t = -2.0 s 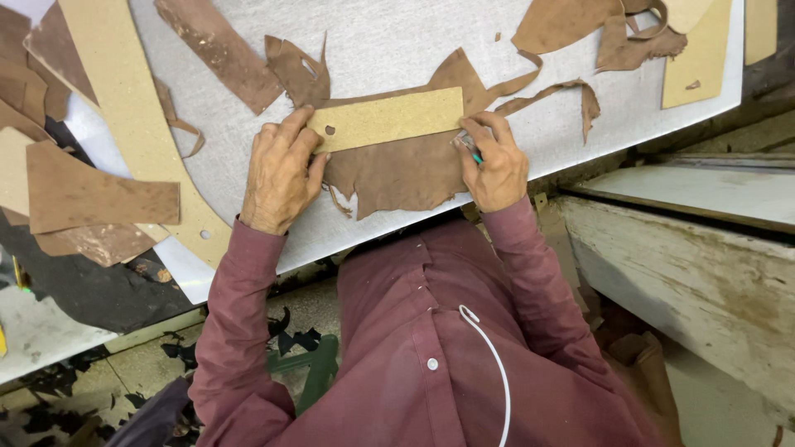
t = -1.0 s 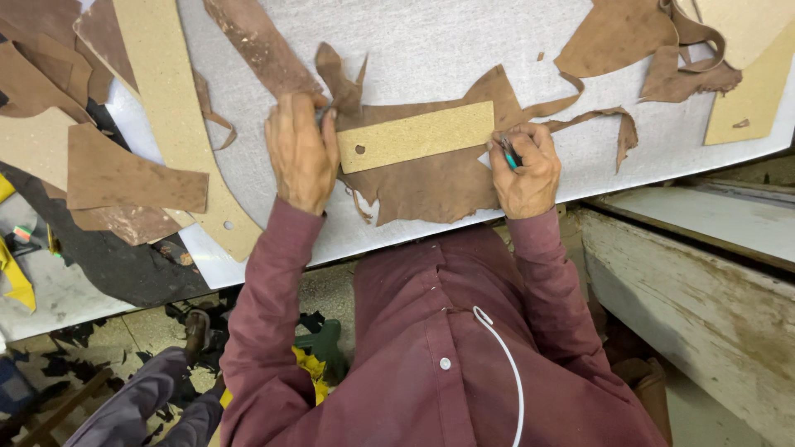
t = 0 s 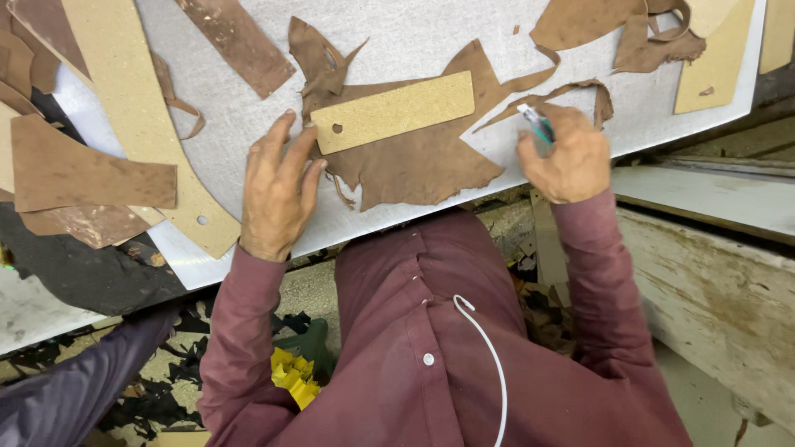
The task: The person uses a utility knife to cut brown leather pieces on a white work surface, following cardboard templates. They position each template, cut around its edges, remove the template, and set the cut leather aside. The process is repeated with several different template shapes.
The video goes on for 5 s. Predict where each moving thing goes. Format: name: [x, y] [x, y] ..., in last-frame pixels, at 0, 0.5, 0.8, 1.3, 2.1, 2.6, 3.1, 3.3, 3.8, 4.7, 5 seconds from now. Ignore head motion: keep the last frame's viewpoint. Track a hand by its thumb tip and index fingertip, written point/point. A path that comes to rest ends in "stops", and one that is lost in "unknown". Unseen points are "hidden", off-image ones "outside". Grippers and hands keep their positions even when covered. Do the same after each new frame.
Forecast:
teal utility knife: [539, 124] [429, 142] [419, 153] [537, 127] [513, 129] [414, 106] [542, 62] [516, 128] [498, 156] [471, 198] [422, 110]
rectangular cardboard template: [393, 112] [410, 105] [410, 111] [411, 110] [394, 113] [421, 108] [392, 113] [393, 109] [421, 111] [368, 22] [358, 25]
rectangular cut leather strip: hidden hidden hidden hidden hidden hidden hidden hidden hidden [407, 113] [388, 104]
left hand: [322, 164]/[317, 131] [364, 99]/[364, 97] [356, 114]/[358, 107] [359, 130]/[376, 104] [411, 166]/[428, 117] [453, 220]/[418, 149] [446, 219]/[415, 132] [399, 172]/[395, 113] [404, 101]/[434, 88] [355, 75]/[353, 14] [416, 184]/[368, 122]
right hand: [529, 128]/[539, 113] [370, 161]/[347, 148] [361, 176]/[345, 162] [524, 126]/[525, 112] [491, 124]/[491, 109] [345, 132]/[327, 113] [556, 70]/[546, 57] [503, 125]/[503, 106] [333, 156]/[334, 138] [455, 183]/[467, 166] [417, 119]/[423, 83]

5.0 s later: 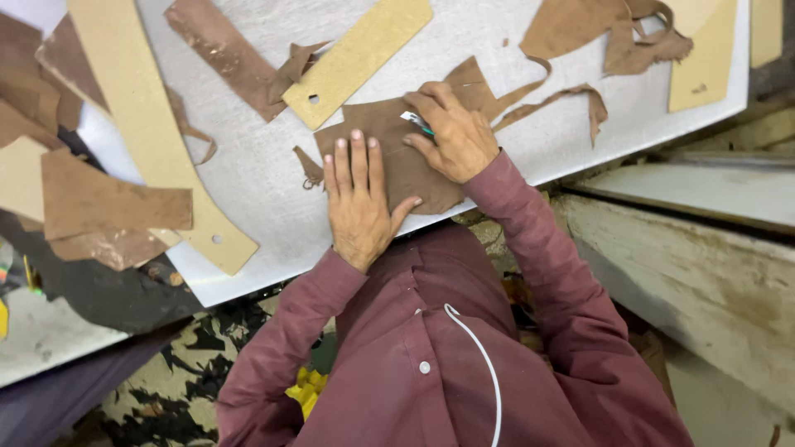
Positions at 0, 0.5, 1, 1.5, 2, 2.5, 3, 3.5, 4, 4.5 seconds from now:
teal utility knife: [420, 124] [577, 2] [413, 183] [336, 197] [273, 192] [318, 185] [139, 199] [223, 139] [273, 144] [259, 185]
large irregular brown leather piece: [410, 180] [422, 172] [380, 174] stops
rectangular cut leather strip: [388, 120] outside [362, 207] [294, 244] [228, 226] [264, 220] [145, 221] [110, 170] hidden hidden
long curved cardboard template: [130, 87] [130, 87] [130, 87] [130, 87] [130, 87] [130, 87] [130, 87] [193, 45] [187, 41] [273, 68]
small labeled cardboard template: hidden hidden [34, 93] [34, 93] [34, 93] [34, 93] [34, 93] [34, 93] [153, 113] [85, 202]
short speckled dark leather piece: [68, 60] [68, 60] [68, 60] [68, 60] [68, 60] [68, 60] [68, 60] [68, 60] [172, 71] [33, 144]
leather trimming with thin tail: [466, 75] [411, 121] [351, 172] [275, 217] [198, 261] [79, 277] [70, 273] stops
left hand: [418, 195]/[369, 138] [422, 186]/[360, 132] [348, 239]/[344, 228] [275, 283]/[269, 291] [179, 260]/[189, 237] outside/[22, 326] [163, 236]/[115, 206] [112, 186]/[44, 168] [190, 83]/[96, 16] [74, 178]/[31, 145]
right hand: [416, 133]/[420, 99] [534, 7]/outside [395, 204]/[389, 184] [319, 231]/[317, 214] [251, 221]/[251, 205] [300, 198]/[294, 189] [131, 218]/[118, 202] [212, 158]/[210, 122] [270, 163]/[272, 87] [223, 195]/[223, 150]

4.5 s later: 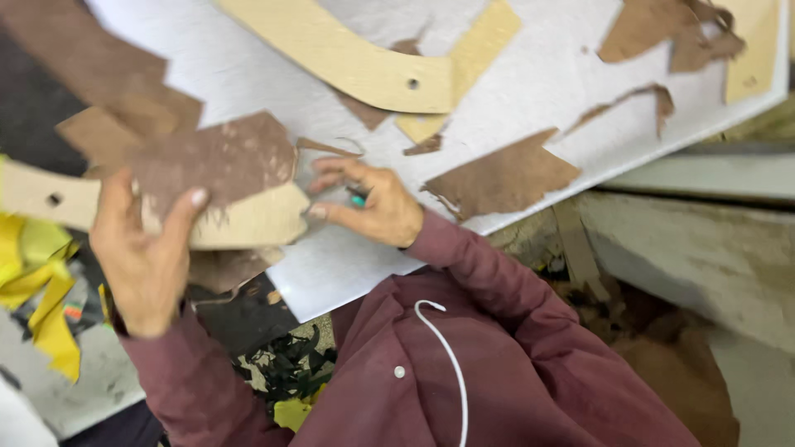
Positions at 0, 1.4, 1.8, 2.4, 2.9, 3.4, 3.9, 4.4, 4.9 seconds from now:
teal utility knife: [356, 197] [520, 202] [532, 198] [540, 207] [545, 219] [583, 197] [466, 164] [581, 136] [526, 150]
large irregular brown leather piece: [499, 181] [493, 160] [479, 164] [501, 204] stops
small labeled cardboard template: [242, 220] [495, 191] [492, 189] [488, 177] [484, 182] [485, 181] [464, 188] [480, 181] [481, 179]
short speckled dark leather piece: [214, 164] [658, 59] [658, 59] [658, 59] [658, 59] [658, 59] [658, 59] [658, 59] hidden
left hand: [200, 200]/[163, 169] [422, 193]/[404, 181] [404, 173]/[401, 170] [446, 221]/[447, 188] [443, 223]/[443, 185] [439, 221]/[432, 194] [543, 259]/[506, 194] [538, 262]/[513, 189] [524, 237]/[516, 178]
right hand: [325, 210]/[321, 166] [508, 210]/[503, 177] [516, 206]/[509, 171] [531, 198]/[531, 177] [529, 208]/[530, 186] [571, 202]/[577, 168] [472, 172]/[460, 158] [582, 142]/[572, 133] [544, 167]/[535, 149]

